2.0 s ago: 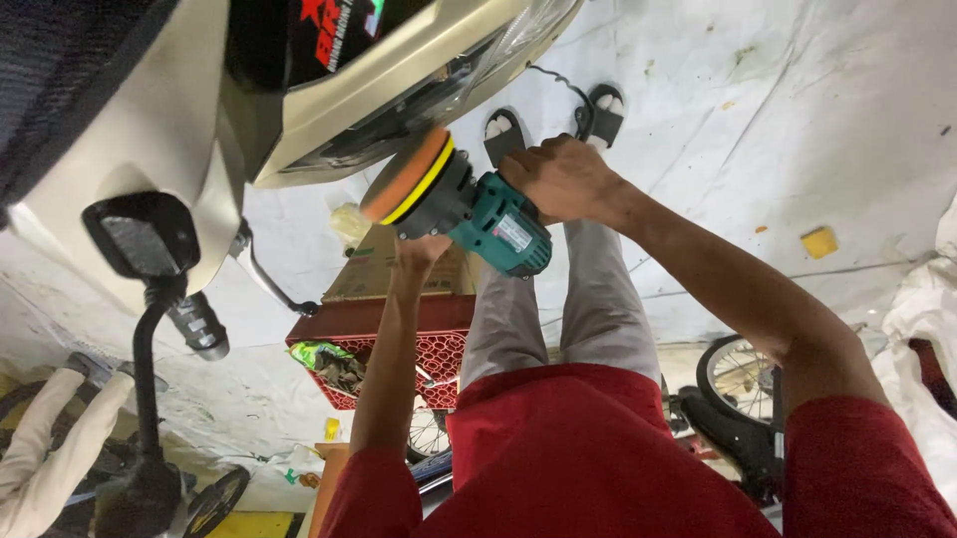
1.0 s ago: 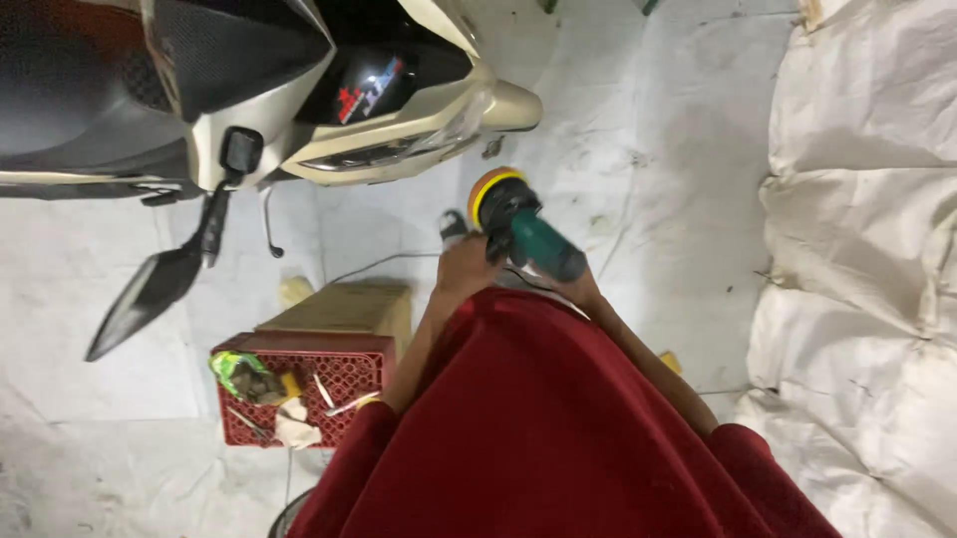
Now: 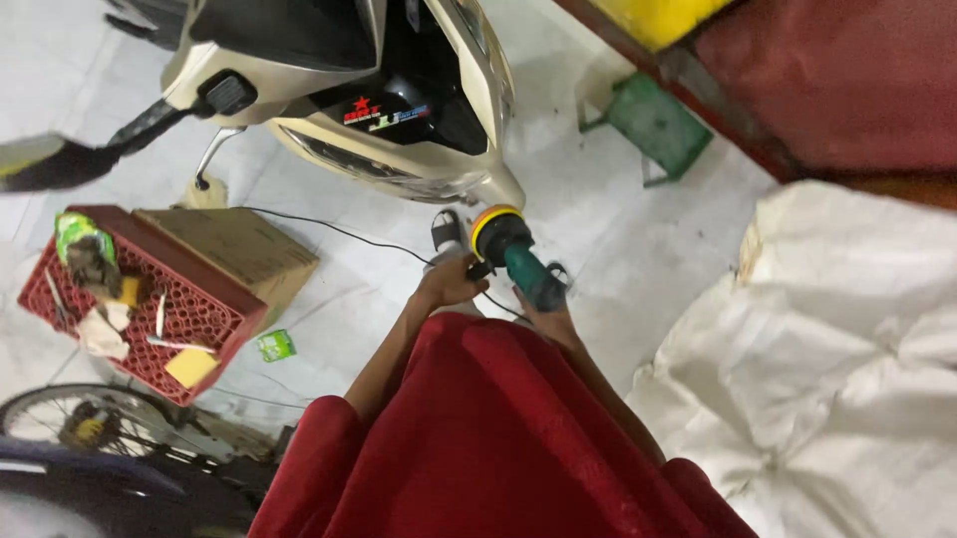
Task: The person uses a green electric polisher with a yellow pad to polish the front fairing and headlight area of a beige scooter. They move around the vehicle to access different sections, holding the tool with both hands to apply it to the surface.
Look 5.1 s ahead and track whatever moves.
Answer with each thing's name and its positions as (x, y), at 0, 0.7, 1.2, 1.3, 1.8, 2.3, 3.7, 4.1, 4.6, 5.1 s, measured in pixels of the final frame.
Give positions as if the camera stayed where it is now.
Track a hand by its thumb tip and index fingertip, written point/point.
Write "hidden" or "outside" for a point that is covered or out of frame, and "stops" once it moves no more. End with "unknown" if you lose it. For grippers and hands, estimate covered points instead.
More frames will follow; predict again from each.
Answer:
green electric polisher with yellow pad: (514, 256) (523, 215) (521, 220) (525, 216) (529, 217) (464, 221) (442, 187) (430, 192) (436, 193) (446, 209)
left hand: (488, 274)/(480, 262) (516, 246)/(504, 252) (509, 248)/(499, 250) (513, 249)/(503, 253) (516, 246)/(507, 246) (452, 246)/(443, 250) (427, 204)/(428, 201) (414, 208)/(415, 207) (421, 210)/(420, 209) (434, 226)/(433, 225)
right hand: (512, 289)/(513, 273) (546, 250)/(546, 229) (541, 261)/(543, 247) (541, 262)/(551, 253) (546, 256)/(556, 251) (487, 260)/(498, 252) (445, 215)/(459, 206) (439, 215)/(449, 205) (441, 216)/(453, 203) (454, 230)/(466, 218)

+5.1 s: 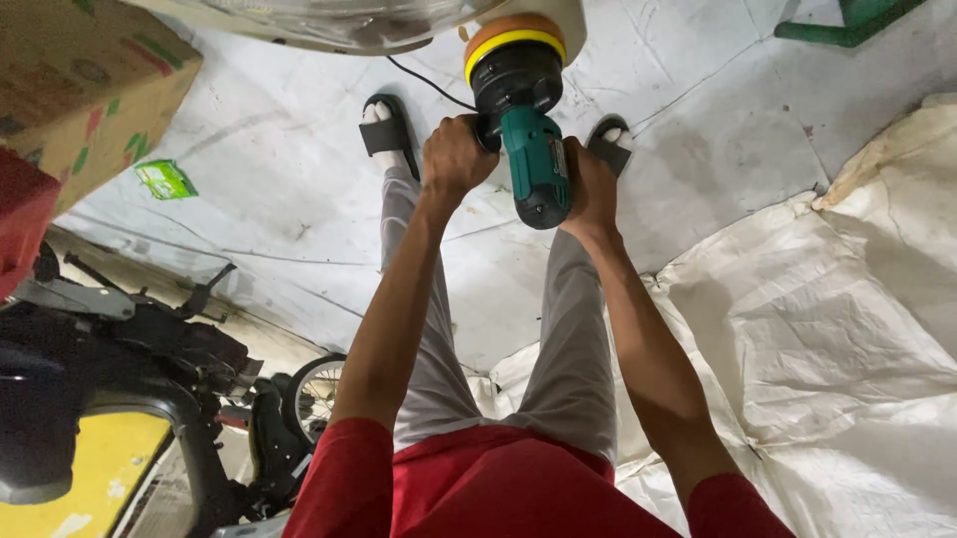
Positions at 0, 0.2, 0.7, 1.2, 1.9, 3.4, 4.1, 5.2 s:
green electric polisher with yellow pad: (522, 123) (533, 134) (537, 142) (548, 142) (582, 68) (604, 89) (583, 79) (556, 131)
left hand: (491, 141)/(487, 131) (503, 149)/(495, 138) (502, 167)/(497, 165) (506, 162)/(496, 160) (527, 111)/(512, 100) (557, 125)/(550, 114) (535, 125)/(522, 108) (520, 155)/(510, 143)
right hand: (532, 177)/(556, 162) (542, 187)/(564, 172) (548, 196)/(557, 193) (547, 202)/(557, 185) (572, 141)/(585, 119) (596, 157)/(614, 133) (581, 155)/(602, 125) (577, 154)/(577, 140)

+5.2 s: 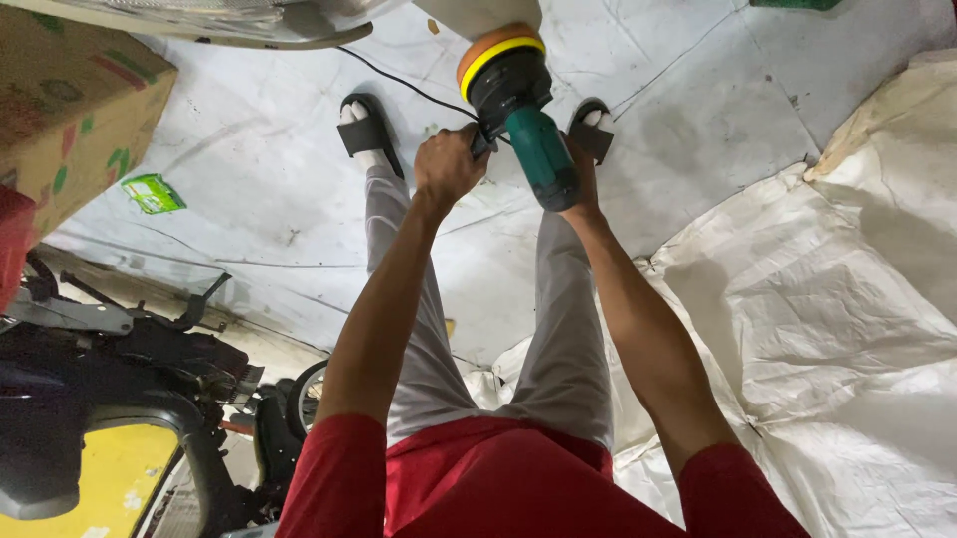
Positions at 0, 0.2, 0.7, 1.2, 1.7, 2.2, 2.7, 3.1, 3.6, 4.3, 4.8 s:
green electric polisher with yellow pad: (522, 120) (519, 114) (563, 46) (544, 64) (537, 91) (531, 104) (527, 95) (521, 49) (501, 48) (498, 74) (488, 84)
left hand: (489, 148)/(478, 136) (480, 139)/(471, 128) (504, 79)/(494, 58) (492, 101)/(480, 88) (491, 125)/(478, 112) (493, 139)/(483, 125) (486, 131)/(478, 113) (472, 83)/(461, 65) (461, 86)/(453, 71) (460, 95)/(452, 75) (455, 114)/(448, 89)
right hand: (545, 140)/(544, 125) (543, 131)/(532, 129) (563, 104)/(571, 90) (553, 124)/(556, 109) (547, 139)/(550, 121) (545, 165)/(564, 137) (543, 148)/(548, 129) (532, 110)/(537, 87) (514, 123)/(539, 90) (509, 125)/(536, 117) (500, 134)/(524, 123)

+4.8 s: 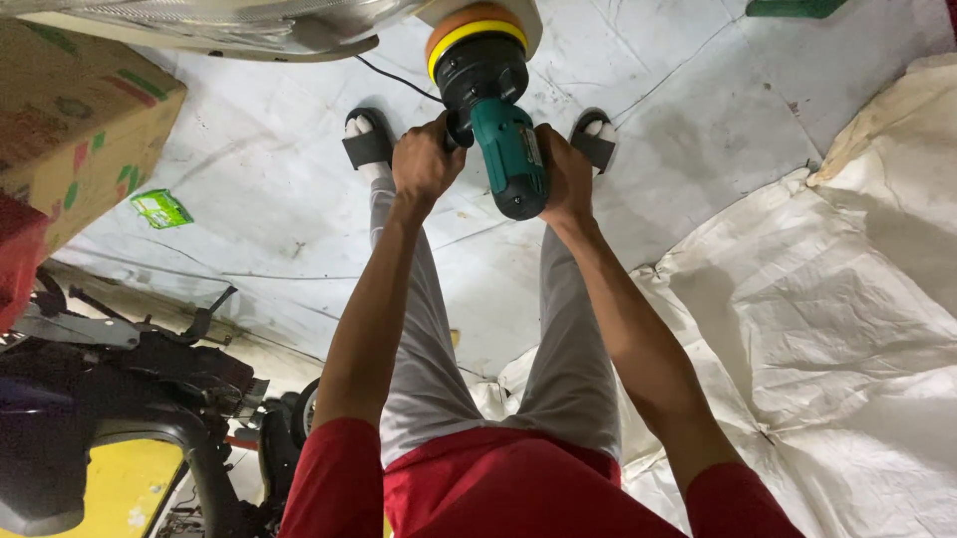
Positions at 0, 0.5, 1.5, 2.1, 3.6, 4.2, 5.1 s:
green electric polisher with yellow pad: (493, 114) (497, 117) (492, 159) (561, 97) (597, 89) (572, 85) (543, 95)
left hand: (462, 143)/(455, 119) (466, 146)/(460, 127) (468, 187)/(456, 170) (527, 151)/(506, 138) (446, 188)/(440, 186) (445, 330)/(383, 318) (445, 148)/(433, 132)
right hand: (507, 161)/(530, 150) (513, 162)/(531, 155) (507, 200)/(520, 190) (567, 160)/(579, 129) (585, 156)/(584, 162) (563, 152)/(567, 161) (538, 166)/(543, 166)

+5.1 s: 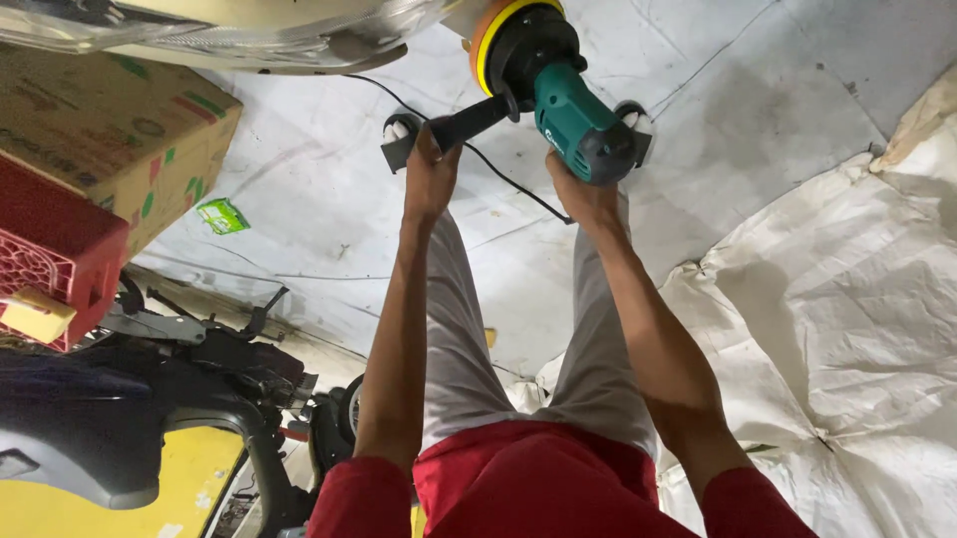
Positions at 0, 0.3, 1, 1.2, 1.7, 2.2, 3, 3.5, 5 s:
green electric polisher with yellow pad: (555, 82) (563, 69) (542, 76) (540, 85) (528, 88) (549, 112) (626, 93) (624, 94) (584, 148)
left hand: (457, 142)/(446, 127) (447, 185)/(439, 175) (411, 136)/(447, 127) (419, 97)/(450, 90) (414, 96)/(445, 128) (452, 112)/(470, 143) (587, 65)/(572, 63) (614, 73)/(598, 73) (609, 133)/(591, 120)
right hand: (551, 156)/(557, 156) (558, 144)/(559, 145) (537, 151)/(547, 145) (538, 155)/(555, 139) (527, 160)/(543, 147) (544, 177)/(554, 161) (610, 148)/(608, 147) (609, 150)/(606, 149) (553, 181)/(532, 162)

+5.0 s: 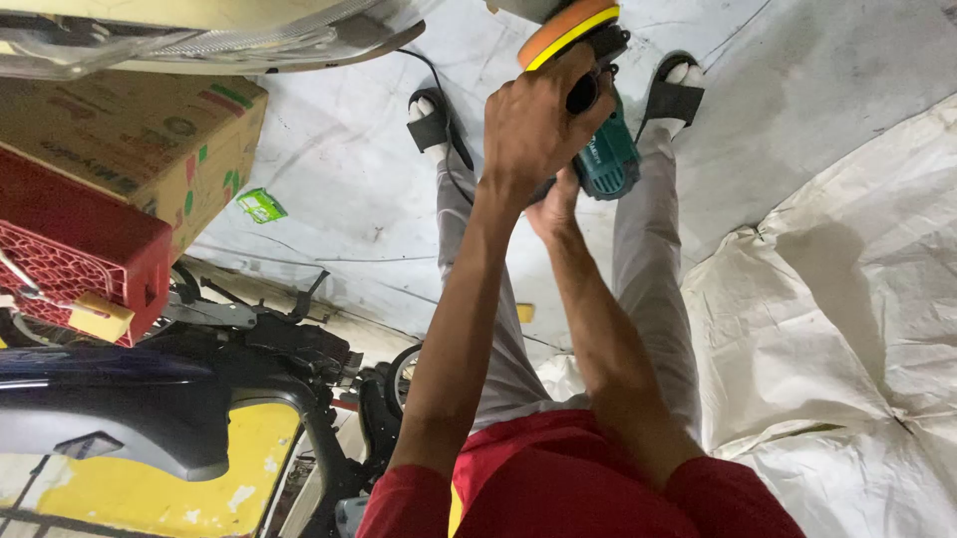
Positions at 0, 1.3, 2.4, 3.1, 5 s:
green electric polisher with yellow pad: (592, 105) (579, 111) (669, 39) (681, 36) (696, 87)
left hand: (610, 87)/(589, 71) (628, 78)/(602, 62) (607, 6)/(569, 36) (637, 3)/(592, 27) (599, 4)/(559, 44)
right hand: (563, 143)/(543, 122) (551, 154)/(520, 142) (658, 80)/(656, 78) (673, 76)/(670, 75) (653, 38)/(661, 55)

